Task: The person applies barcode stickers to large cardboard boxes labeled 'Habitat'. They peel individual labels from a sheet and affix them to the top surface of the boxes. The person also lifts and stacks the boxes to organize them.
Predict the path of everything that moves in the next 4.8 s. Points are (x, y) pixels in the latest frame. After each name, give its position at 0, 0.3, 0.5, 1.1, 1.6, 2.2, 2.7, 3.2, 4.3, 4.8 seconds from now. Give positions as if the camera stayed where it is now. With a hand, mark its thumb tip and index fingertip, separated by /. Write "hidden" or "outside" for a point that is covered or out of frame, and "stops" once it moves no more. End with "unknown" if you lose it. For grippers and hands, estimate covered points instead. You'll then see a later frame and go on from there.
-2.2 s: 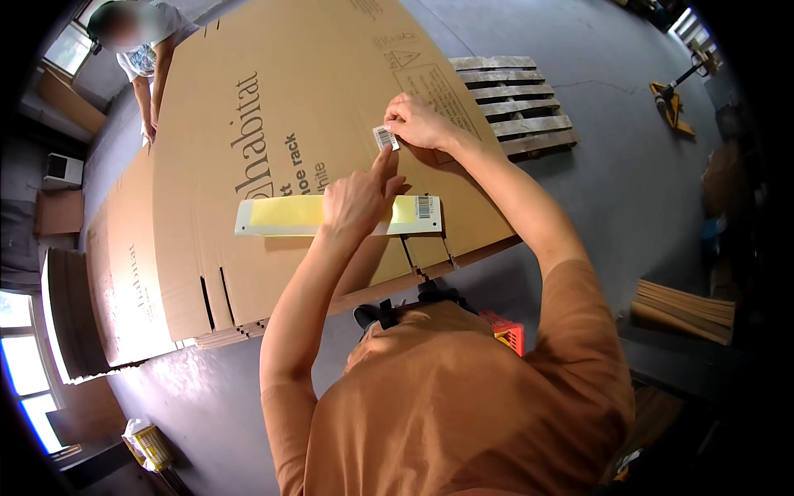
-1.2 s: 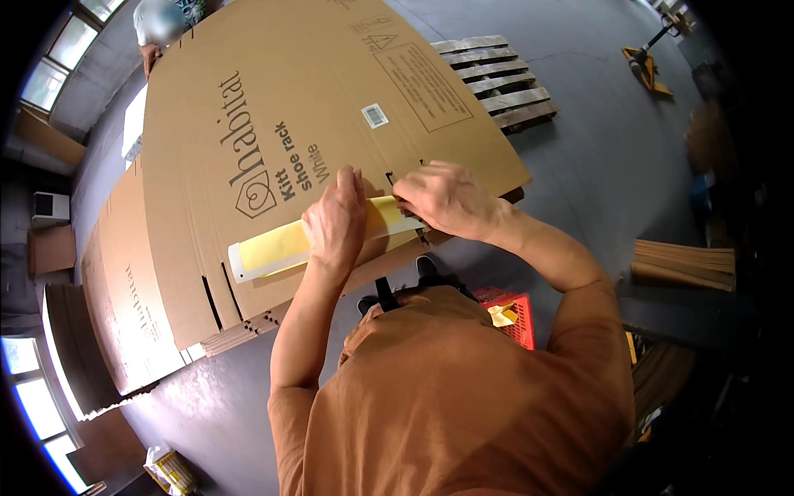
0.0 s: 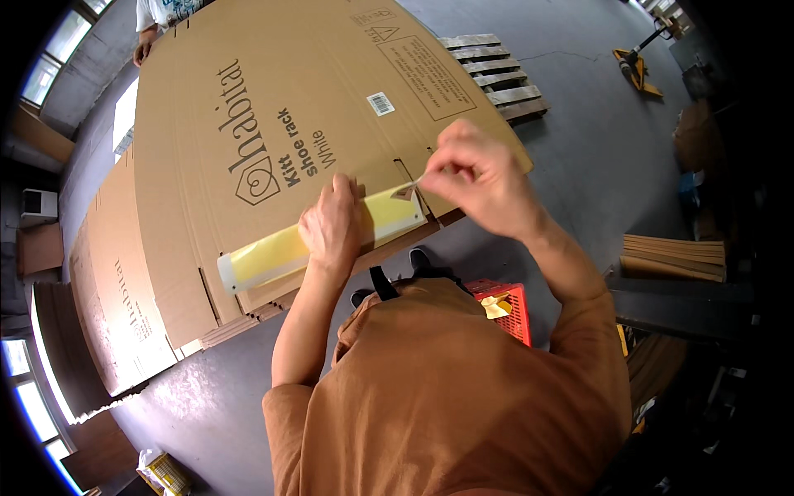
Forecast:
yellow label backing strip: (323, 239) (317, 281) (316, 280) (314, 281) (541, 227) hidden hidden hidden hidden hidden
sheet of barcode labels: hidden hidden hidden hidden hidden (505, 209) (505, 209) (482, 135) (653, 109) (497, 100)
white barcode sticker: (404, 191) (370, 193) (362, 198) (359, 201) (421, 224) hidden hidden hidden hidden hidden
left hand: (351, 189)/(345, 190) (356, 239)/(350, 238) (361, 240)/(351, 221) (388, 243)/(354, 206) (474, 277)/(493, 259) (455, 281)/(472, 267) (411, 229)/(393, 201) (408, 226)/(387, 203) (419, 162)/(403, 124) (297, 118)/(300, 106)
right hand: (428, 175)/(431, 171) (403, 174)/(395, 184) (392, 178)/(385, 189) (382, 211)/(374, 180) (525, 291)/(521, 287) (517, 203)/(524, 200) (449, 155)/(450, 153) (431, 154)/(434, 151) (628, 135)/(623, 125) (439, 133)/(453, 113)

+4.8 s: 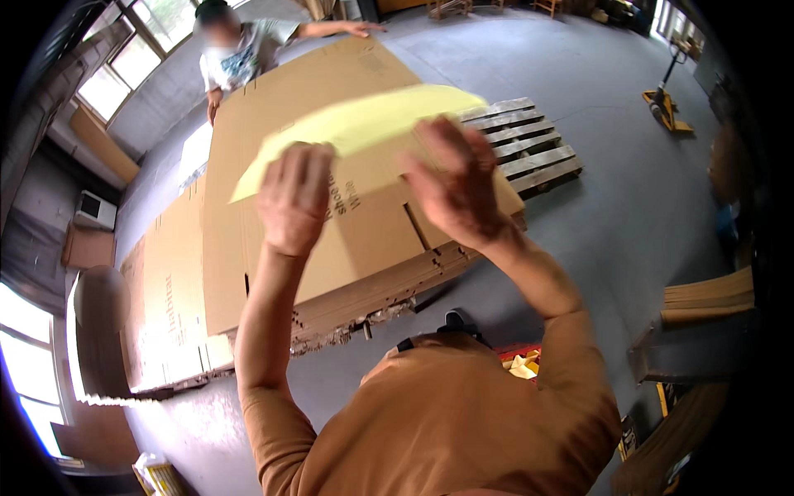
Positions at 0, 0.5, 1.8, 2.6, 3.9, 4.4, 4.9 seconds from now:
sheet of barcode labels: (360, 124) (340, 203) (349, 190) (359, 205) (471, 168) (451, 146) (441, 135)
white barcode sticker: hidden hidden hidden hidden (423, 219) (400, 155) (397, 155)
left hand: (322, 162)/(323, 154) (361, 264)/(354, 262) (352, 263)/(342, 269) (357, 254)/(364, 263) (399, 214)/(413, 227) (420, 190)/(412, 192) (418, 182)/(411, 181)
right hand: (419, 172)/(417, 152) (407, 231)/(411, 227) (418, 239)/(429, 235) (418, 247)/(408, 231) (440, 215)/(440, 213) (398, 147)/(399, 149) (397, 152)/(400, 153)

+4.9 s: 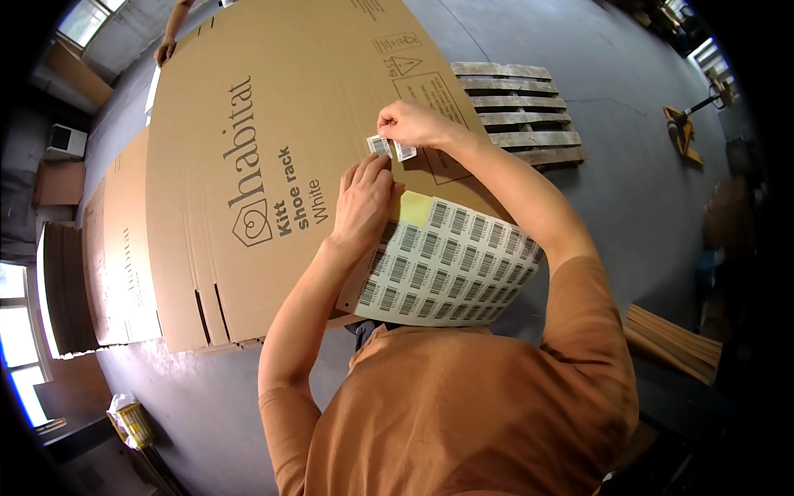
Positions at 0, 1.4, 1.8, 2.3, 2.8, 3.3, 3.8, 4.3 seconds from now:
sheet of barcode labels: (444, 263) (392, 324) (368, 323) (438, 302) (441, 271) (438, 260) (435, 284) (392, 335)
white barcode sticker: (404, 150) (341, 256) (339, 263) (339, 263) hidden hidden hidden hidden
white barcode sticker: hidden hidden hidden hidden (390, 153) (379, 150) (374, 159) (374, 159)
white barcode sticker: hidden hidden hidden hidden (429, 159) (406, 150) (379, 157) (320, 280)
left hand: (400, 187)/(391, 181) (352, 287)/(345, 279) (335, 286)/(332, 288) (380, 269)/(371, 267) (369, 229)/(361, 227) (403, 199)/(374, 163) (404, 243)/(393, 227) (352, 305)/(342, 297)
right hand: (381, 135)/(384, 134) (362, 235)/(374, 226) (416, 303)/(414, 285) (440, 261)/(439, 260) (391, 137)/(394, 139) (381, 137)/(383, 137) (385, 135)/(390, 115) (356, 240)/(365, 229)

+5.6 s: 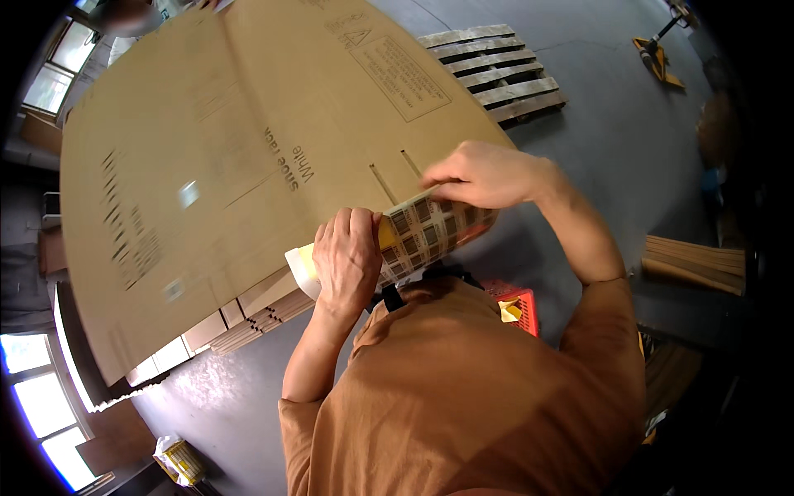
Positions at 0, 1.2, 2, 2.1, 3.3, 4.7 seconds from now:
sheet of barcode labels: (407, 242) (398, 216) (403, 211) (403, 211) (363, 270) (400, 241)
white barcode sticker: hidden (369, 113) (360, 118) stops
white barcode sticker: hidden hidden hidden hidden (307, 237) (148, 324)
left hand: (374, 219)/(366, 222) (358, 172)/(349, 184) (388, 150)/(368, 133) (388, 151)/(368, 133) (352, 242)/(344, 234) (385, 182)/(370, 206)
right hand: (438, 197)/(427, 186) (374, 99)/(379, 102) (357, 109)/(363, 107) (357, 110)/(364, 108) (360, 190)/(363, 199) (426, 179)/(414, 168)

